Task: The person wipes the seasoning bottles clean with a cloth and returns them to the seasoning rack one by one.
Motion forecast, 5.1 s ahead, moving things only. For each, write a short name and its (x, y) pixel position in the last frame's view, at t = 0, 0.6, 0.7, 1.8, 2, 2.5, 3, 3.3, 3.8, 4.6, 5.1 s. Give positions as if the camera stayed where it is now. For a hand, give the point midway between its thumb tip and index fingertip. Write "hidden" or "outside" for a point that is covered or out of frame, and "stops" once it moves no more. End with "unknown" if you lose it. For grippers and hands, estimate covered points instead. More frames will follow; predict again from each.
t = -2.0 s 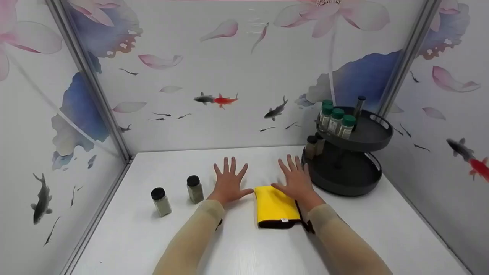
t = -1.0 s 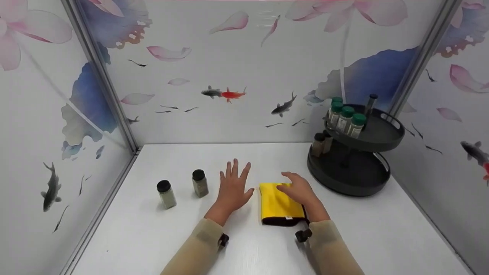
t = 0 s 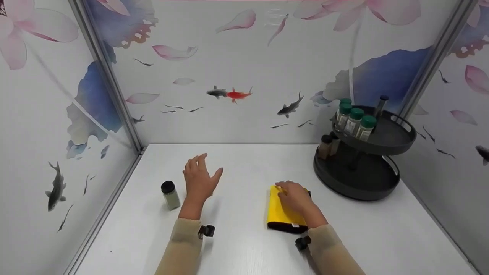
black-capped bottle of brown seasoning: (205, 184) (205, 184) (205, 184) (214, 180) (221, 179) (242, 178) (251, 183) (251, 183) (256, 187) stops
yellow cloth with black trim: (286, 210) (288, 212) (288, 212) (283, 190) (280, 186) (278, 181) (264, 185) (263, 191) (266, 197) stops
left hand: (219, 162) (213, 173) (212, 175) (221, 183) (229, 181) (250, 181) (256, 189) stops
right hand: (279, 190) (283, 192) (289, 189) (300, 178) (297, 175) (293, 170) (277, 175) (272, 178) stops

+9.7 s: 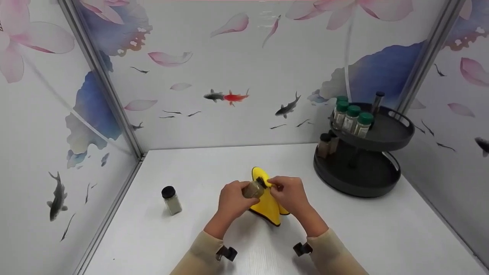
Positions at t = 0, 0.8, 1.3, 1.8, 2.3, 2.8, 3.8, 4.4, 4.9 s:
black-capped bottle of brown seasoning: (254, 188) (260, 191) (255, 187) (260, 190) (255, 184) (247, 178) (255, 183) (246, 177) (245, 175)
yellow cloth with black trim: (266, 201) (271, 205) (268, 200) (273, 202) (264, 194) (252, 207) (265, 189) (255, 195) (251, 207)
left hand: (260, 192) (263, 195) (261, 190) (266, 195) (262, 184) (255, 177) (264, 184) (253, 177) (252, 174)
right hand: (272, 185) (275, 183) (274, 184) (276, 180) (268, 181) (262, 190) (270, 180) (260, 191) (261, 189)

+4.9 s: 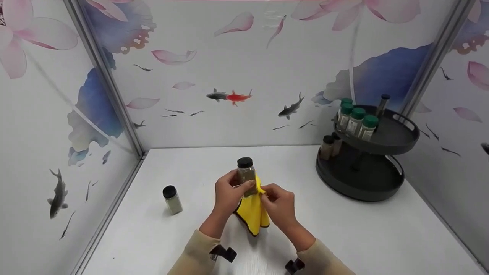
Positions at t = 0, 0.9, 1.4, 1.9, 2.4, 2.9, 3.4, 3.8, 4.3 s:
black-capped bottle of brown seasoning: (247, 176) (261, 188) (254, 183) (245, 175) (259, 183) (264, 189) (257, 186) (260, 188) (262, 190)
yellow cloth with black trim: (253, 209) (270, 195) (264, 194) (252, 208) (262, 211) (272, 201) (268, 194) (270, 200) (271, 202)
left hand: (254, 175) (269, 186) (261, 182) (252, 174) (267, 181) (270, 191) (266, 185) (268, 189) (270, 190)
right hand: (263, 191) (275, 178) (267, 184) (260, 191) (270, 185) (276, 179) stops

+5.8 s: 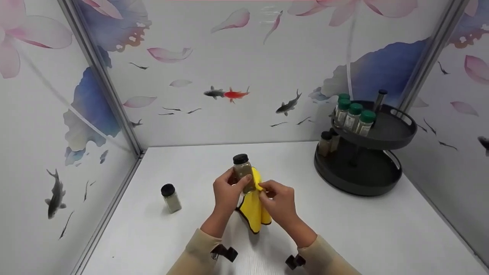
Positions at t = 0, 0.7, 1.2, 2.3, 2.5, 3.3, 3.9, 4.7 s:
black-capped bottle of brown seasoning: (244, 173) (263, 185) (265, 188) (262, 189) (261, 189) (263, 188) (254, 178) (253, 181)
yellow cloth with black trim: (254, 204) (270, 208) (275, 198) (272, 203) (272, 203) (272, 210) (263, 212) (267, 205)
left hand: (252, 171) (269, 183) (272, 185) (269, 190) (269, 190) (270, 187) (259, 177) (260, 179)
right hand: (262, 188) (273, 179) (276, 175) (274, 178) (273, 178) (274, 184) (269, 188) (270, 183)

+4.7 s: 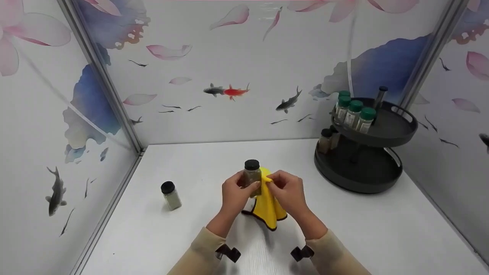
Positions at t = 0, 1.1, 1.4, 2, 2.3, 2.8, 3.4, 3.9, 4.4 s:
black-capped bottle of brown seasoning: (253, 178) (258, 182) (255, 182) (263, 188) (262, 183) (249, 174) (262, 183) (257, 180) (245, 171)
yellow cloth with black trim: (267, 202) (267, 192) (267, 194) (273, 202) (270, 191) (259, 196) (272, 198) (266, 188) (256, 198)
left hand: (259, 177) (265, 181) (263, 181) (270, 188) (268, 183) (257, 173) (269, 183) (265, 178) (252, 170)

